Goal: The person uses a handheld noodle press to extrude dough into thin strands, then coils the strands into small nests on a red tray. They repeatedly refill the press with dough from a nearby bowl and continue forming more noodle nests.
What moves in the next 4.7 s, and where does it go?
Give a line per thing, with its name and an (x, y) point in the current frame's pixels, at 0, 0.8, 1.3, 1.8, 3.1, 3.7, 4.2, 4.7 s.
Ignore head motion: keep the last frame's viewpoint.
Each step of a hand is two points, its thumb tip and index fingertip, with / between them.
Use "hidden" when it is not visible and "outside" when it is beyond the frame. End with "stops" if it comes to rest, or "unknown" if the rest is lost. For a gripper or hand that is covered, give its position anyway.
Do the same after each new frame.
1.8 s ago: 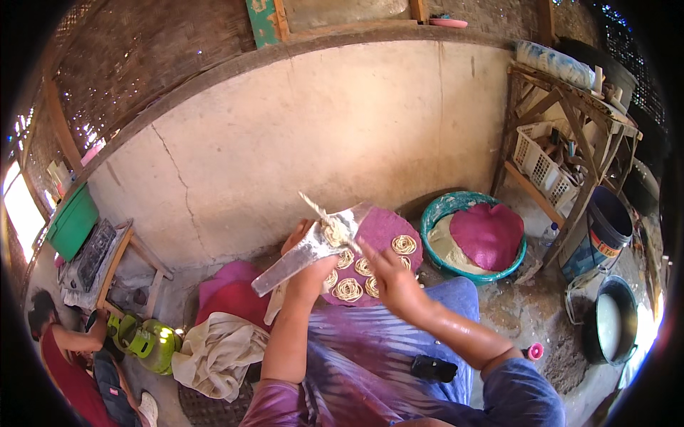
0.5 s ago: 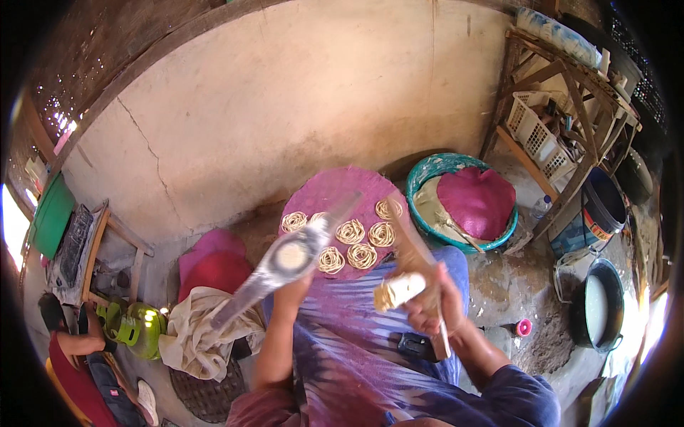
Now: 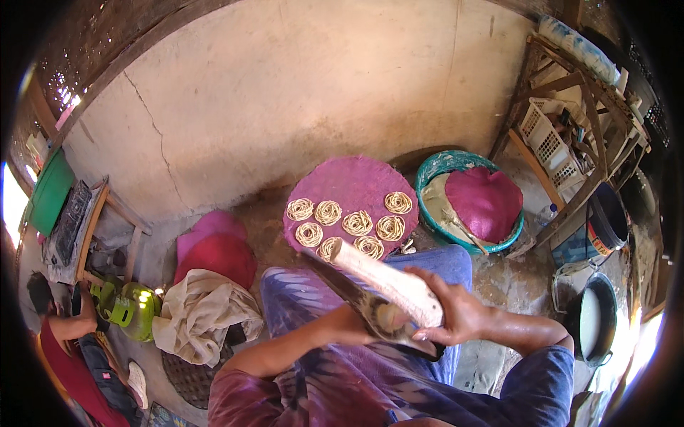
dark-handled noodle press body with brass barrel: (383, 318) (506, 272) (503, 264) (454, 272) (362, 234) (374, 231) (378, 231) (385, 225)
wooden T-shaped press plunger: (398, 288) (545, 264) (542, 255) (503, 257) (372, 210) (387, 207) (392, 209) (404, 206)
round tray with purple mat: (351, 210) (349, 213) (343, 214) (343, 223) stops
left hand: (397, 335)/(412, 305) (373, 273)/(378, 263) (311, 262)/(303, 254) (271, 206)/(272, 204) (274, 178)/(289, 171) (305, 167)/(329, 165) (357, 219)/(368, 240) (355, 255)/(356, 235)
right hand: (414, 338)/(416, 267) (528, 311)/(467, 302) (536, 304)/(475, 293) (518, 302)/(450, 299) (397, 204)/(404, 245) (423, 209)/(419, 247) (431, 223)/(423, 254) (441, 222)/(429, 250)

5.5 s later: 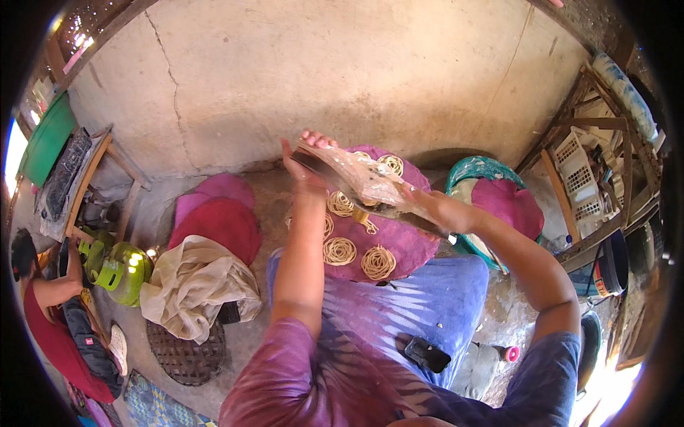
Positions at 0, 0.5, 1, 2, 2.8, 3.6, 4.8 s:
dark-handled noodle press body with brass barrel: (366, 204) (371, 209) (393, 208) (412, 220) (432, 223) (433, 235) (405, 201)
wooden T-shaped press plunger: (372, 181) (379, 185) (407, 189) (436, 200) (442, 203) (447, 219) (411, 182)
left hand: (280, 139)/(302, 139) (289, 129)/(307, 135) (370, 178)/(368, 183) (316, 114)/(363, 106) (346, 138)/(362, 146) (419, 214)/(417, 218) (325, 135)/(347, 137)
right hand: (408, 189)/(406, 216) (421, 190)/(419, 223) (446, 205)/(436, 234) (488, 217)/(465, 246) (478, 203)/(482, 251) (488, 235)/(477, 269) (441, 179)/(449, 223)

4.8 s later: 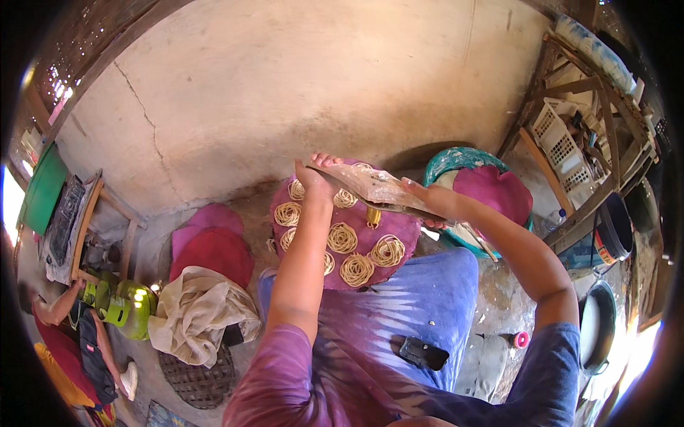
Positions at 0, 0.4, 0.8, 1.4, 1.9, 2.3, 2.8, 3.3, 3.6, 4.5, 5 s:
dark-handled noodle press body with brass barrel: (375, 206) (374, 200) (381, 206) (392, 193) (410, 184) (348, 243) (210, 315) (215, 314) (217, 315) (269, 322) (337, 328)
wooden T-shaped press plunger: (377, 187) (378, 180) (383, 187) (401, 175) (424, 171) (363, 218) (204, 295) (211, 295) (214, 295) (268, 303) (335, 315)
round tray with purple mat: (346, 224) (346, 224) (346, 224) (346, 224) (346, 224) (346, 224) (346, 224) (346, 224) (346, 221) (358, 210) (360, 210)
left hand: (292, 155)/(311, 153) (293, 150)/(306, 154) (297, 153)/(315, 157) (376, 176)/(386, 197) (371, 223)/(366, 205) (361, 250)/(359, 214) (228, 301)/(216, 292) (237, 300)/(223, 289) (237, 299)/(220, 286) (287, 308)/(278, 296) (353, 322)/(355, 304)
right hand: (405, 178)/(421, 220) (405, 172)/(427, 213) (415, 182)/(434, 220) (435, 179)/(437, 215) (457, 181)/(454, 217) (433, 215)/(409, 240) (381, 251)/(370, 250) (401, 232)/(394, 227) (410, 211)/(407, 213) (372, 256)/(369, 254) (387, 318)/(391, 312)

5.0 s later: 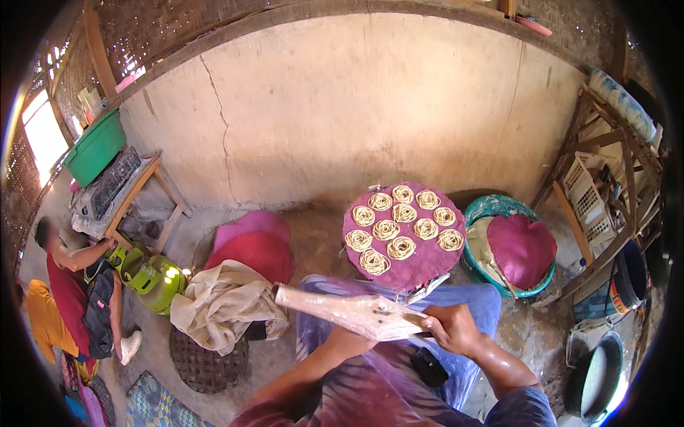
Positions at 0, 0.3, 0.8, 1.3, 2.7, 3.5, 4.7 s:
dark-handled noodle press body with brass barrel: (369, 331) (416, 340) (394, 291) (342, 220) (331, 222) (375, 244) (291, 227)
wooden T-shaped press plunger: (372, 317) (409, 337) (468, 282) (424, 217) hidden (292, 255) (289, 273)
wooden dough spatula: (503, 278) (503, 278) (503, 278) (503, 278) (514, 254) (413, 253) (496, 244)
left hand: (384, 328)/(389, 312) (422, 351)/(433, 339) (387, 309)/(383, 300) (343, 211)/(346, 189) (346, 227)/(339, 210) (376, 247)/(369, 233) (311, 228)/(295, 208)
right hand: (420, 320)/(422, 320) (425, 279)/(412, 287) (456, 242)/(464, 207) (474, 219)/(455, 214) (520, 266)/(515, 255) (446, 277)/(427, 256) (503, 264)/(501, 260)

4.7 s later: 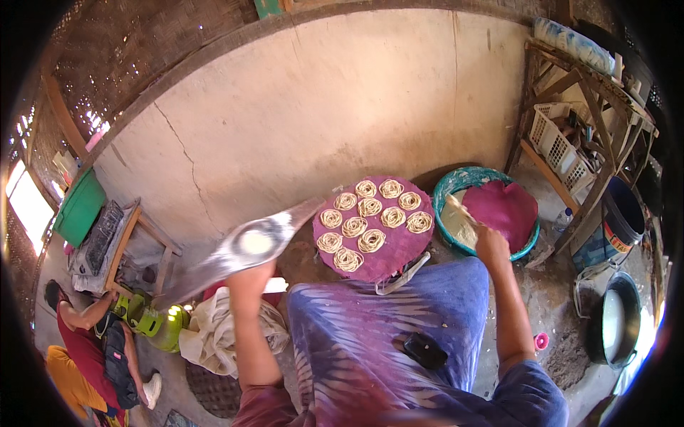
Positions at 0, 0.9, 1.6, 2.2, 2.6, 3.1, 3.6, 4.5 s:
dark-handled noodle press body with brass barrel: (254, 243) (363, 290) (402, 276) (407, 220) (408, 214) (418, 216) (420, 220) (431, 208)
wooden T-shaped press plunger: (262, 285) (439, 261) (435, 245) (414, 200) (413, 194) (426, 196) (434, 203) (453, 196)
wooden dough spatula: (466, 216) (495, 256) stops
left hand: (272, 241)/(255, 226) (379, 294)/(373, 270) (415, 297)/(422, 260) (342, 172)/(354, 167) (334, 164)/(350, 160) (355, 161)/(369, 159) (396, 201)/(407, 218) (384, 196)/(373, 178)
right hand: (479, 234)/(477, 231) (436, 274)/(434, 237) (475, 264)/(436, 287) (429, 191)/(438, 232) (428, 181)/(447, 225) (444, 191)/(455, 232) (458, 203)/(455, 236) (477, 201)/(467, 235)

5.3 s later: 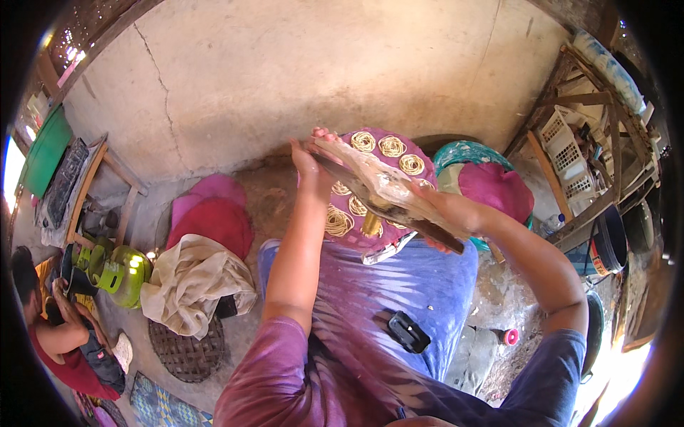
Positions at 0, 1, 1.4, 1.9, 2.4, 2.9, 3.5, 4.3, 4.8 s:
dark-handled noodle press body with brass barrel: (377, 211) (403, 210) (418, 203) (446, 203) (471, 218) (483, 214) (496, 218) stops
wooden T-shaped press plunger: (387, 187) (422, 194) (437, 192) (470, 199) (494, 221) (504, 217) (513, 223) (509, 233) (507, 236)
round red mat: (212, 228) (212, 228) (212, 228) (212, 228) (212, 228) (212, 228) (211, 232) (332, 134) (359, 182)
left hand: (290, 139)/(315, 134) (381, 188)/(381, 200) (385, 204)/(382, 205) (361, 225)/(374, 215) (271, 269)/(248, 257) (279, 349)/(282, 347) (239, 247)/(233, 244) (368, 163)/(380, 139) (414, 189)/(412, 181)
right hand: (416, 183)/(415, 227) (453, 201)/(447, 241) (464, 204)/(452, 237) (491, 217)/(466, 236) (499, 243)/(465, 246) (504, 243)/(473, 240) (508, 250)/(483, 241) stops

